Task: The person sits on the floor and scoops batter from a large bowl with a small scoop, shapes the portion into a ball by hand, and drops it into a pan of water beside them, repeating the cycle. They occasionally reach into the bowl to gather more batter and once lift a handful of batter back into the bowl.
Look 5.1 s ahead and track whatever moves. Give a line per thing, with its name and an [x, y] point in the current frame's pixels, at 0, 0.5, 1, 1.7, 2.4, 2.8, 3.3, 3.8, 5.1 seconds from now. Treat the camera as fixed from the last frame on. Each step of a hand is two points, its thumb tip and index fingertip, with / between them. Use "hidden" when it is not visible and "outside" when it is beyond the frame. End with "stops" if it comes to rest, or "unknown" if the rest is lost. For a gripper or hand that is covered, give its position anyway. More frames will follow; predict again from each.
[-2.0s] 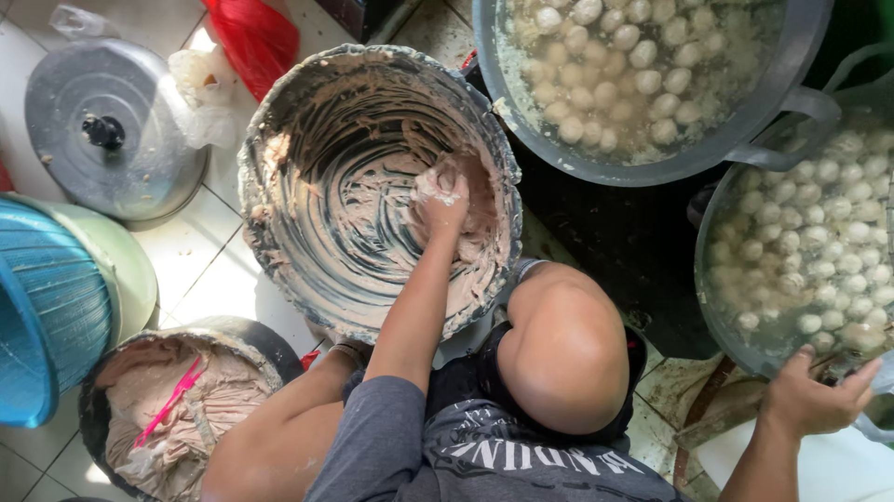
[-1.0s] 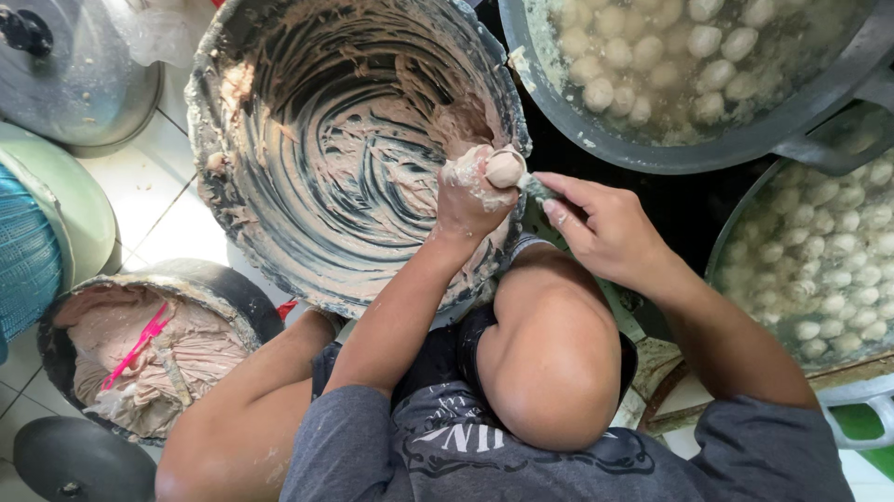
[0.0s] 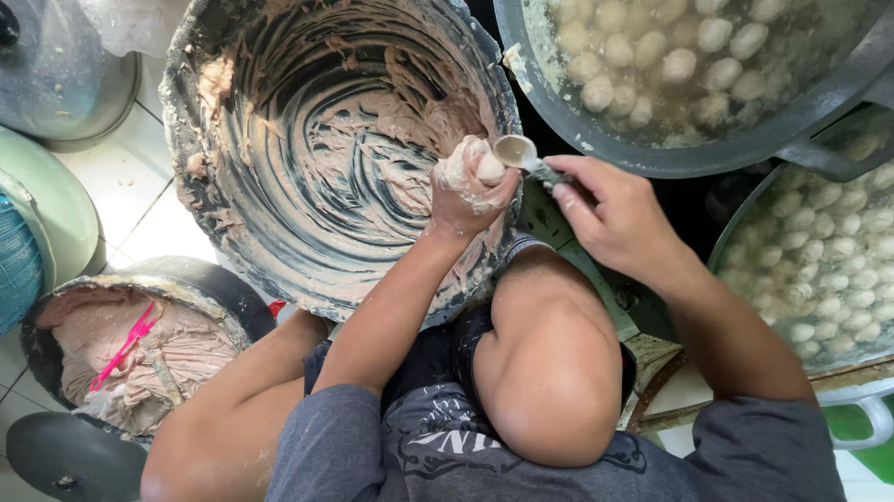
small scoop with wrapped handle: [532, 163] [588, 48] [555, 106] [623, 43] [533, 138] [507, 151] outside [522, 135] [538, 158]
handful of pink batter: [472, 166] [431, 131] [462, 143] [465, 153] [450, 121] [460, 140] [461, 158] [466, 136] [469, 162]
left hand: [512, 163]/[492, 163] [474, 130]/[444, 96] [499, 126]/[480, 143] [489, 127]/[485, 133] [490, 126]/[487, 120] [495, 143]/[480, 137] [479, 142]/[469, 141] [508, 136]/[486, 135] [510, 157]/[491, 163]
right hand: [562, 190]/[556, 159] [600, 87]/[593, 66] [584, 123]/[586, 103] [635, 71]/[639, 43] [547, 170]/[539, 140] [532, 170]/[520, 147] [621, 17]/outside [551, 161]/[548, 133] [564, 189]/[556, 158]

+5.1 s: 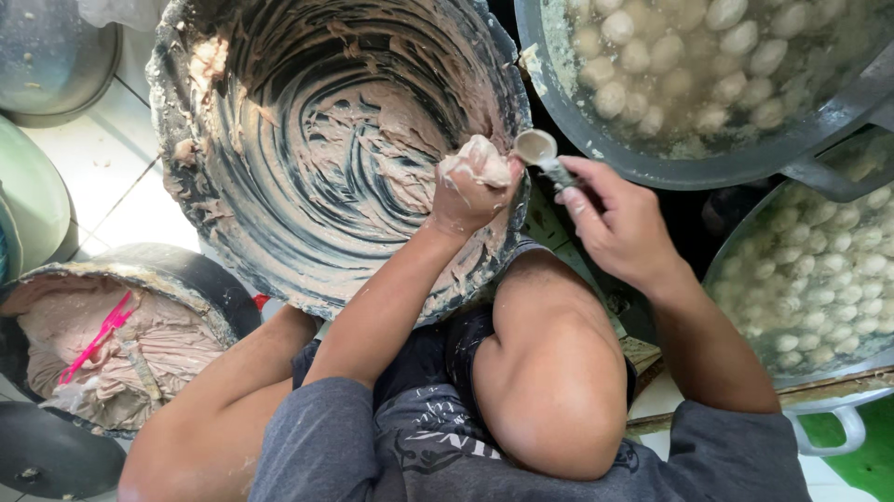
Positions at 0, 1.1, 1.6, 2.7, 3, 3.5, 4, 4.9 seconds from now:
small scoop with wrapped handle: [549, 163] [549, 171] [598, 148] [364, 428] [426, 321] [539, 186] [679, 95] [529, 178]
handful of pink batter: [476, 163] [477, 167] [390, 129] [459, 160] [462, 152] [474, 162] [437, 146] [477, 152]
left hand: [519, 160]/[498, 165] [519, 165]/[502, 168] [436, 135]/[420, 121] [480, 148]/[466, 178] [481, 142]/[480, 158] [516, 172]/[504, 168] [469, 140]/[453, 130] [508, 167]/[496, 151]
right hand: [574, 196]/[567, 164] [575, 200]/[572, 164] [614, 176]/[606, 150] [544, 397]/[454, 336] [589, 396]/[510, 322] [566, 218]/[557, 180] [674, 134]/[680, 102] [551, 193]/[538, 172]

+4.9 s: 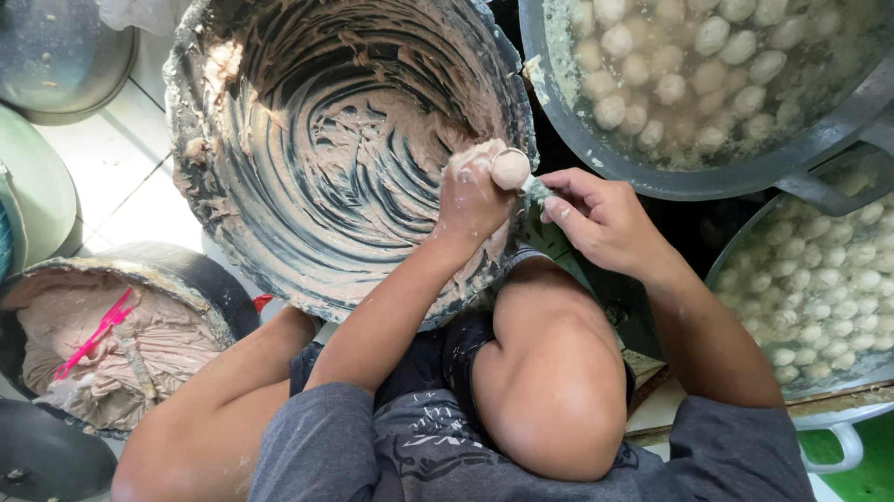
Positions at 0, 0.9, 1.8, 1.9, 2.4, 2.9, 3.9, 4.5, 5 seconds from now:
small scoop with wrapped handle: [529, 184] [570, 131] [699, 57] [664, 82] [522, 182] [694, 87] [594, 122] [559, 153] [552, 124]
handful of pink batter: [479, 159] [474, 147] [478, 147] [471, 145] [473, 160] [466, 190] [444, 136] [476, 148] [435, 114]
left hand: [509, 174]/[498, 159] [514, 150]/[508, 153] [493, 125]/[485, 119] [492, 127]/[493, 138] [497, 177]/[491, 163] [476, 176]/[473, 183] [483, 144]/[472, 129] [513, 147]/[498, 151] [475, 137]/[461, 116]
right hand: [551, 199]/[539, 179] [596, 151]/[600, 132] [689, 98]/[702, 84] [660, 121]/[671, 109] [544, 197]/[538, 182] [694, 125]/[708, 110] [609, 150]/[607, 127] [586, 180]/[585, 154] [573, 143]/[567, 127]

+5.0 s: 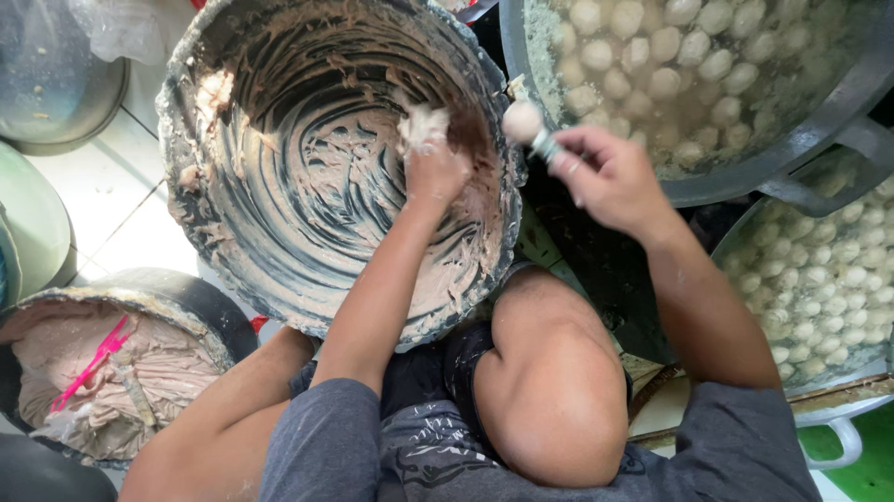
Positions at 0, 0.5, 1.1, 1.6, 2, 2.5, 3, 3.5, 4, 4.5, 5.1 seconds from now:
small scoop with wrapped handle: [539, 139] [666, 17] [516, 172] [602, 75] [511, 172] [674, 27] [705, 30] [521, 187] [675, 104] [532, 182] [681, 138]
handful of pink batter: [425, 131] [463, 157] [459, 144] [464, 159] [462, 157] [388, 165] [464, 160] [473, 167] [465, 169] [469, 176] [433, 171]
left hand: [465, 152]/[451, 133] [492, 141]/[486, 147] [492, 159]/[482, 141] [485, 147]/[487, 151] [502, 167]/[492, 156] [426, 149]/[410, 140] [485, 143]/[485, 161] [509, 182]/[503, 167] [477, 148]/[475, 147] [511, 178]/[496, 185] [459, 157]/[442, 141]
right hand: [560, 157]/[554, 141] [655, 59]/[663, 46] [539, 186]/[535, 170] [599, 111]/[609, 91] [534, 192]/[530, 166] [669, 62]/[673, 41] [696, 82]/[706, 47] [541, 206]/[530, 178] [669, 138]/[689, 96] [554, 213]/[547, 169] [669, 168]/[687, 129]

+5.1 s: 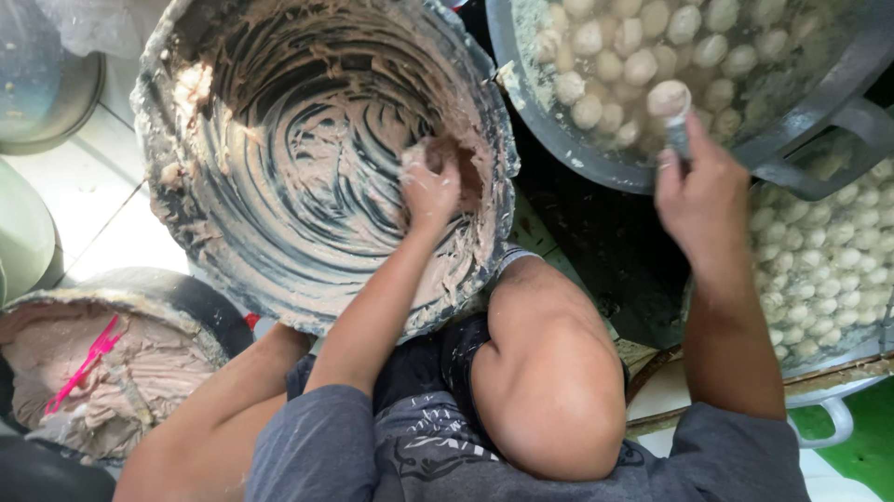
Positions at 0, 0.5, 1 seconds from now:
small scoop with wrapped handle: [675, 123] [629, 132] [517, 195]
handful of pink batter: [423, 162] [449, 152] [464, 156]
left hand: [450, 147]/[432, 130] [479, 149]/[473, 164] [488, 168]/[478, 161]
right hand: [663, 154]/[681, 113] [635, 170]/[636, 142] [535, 213]/[523, 180]

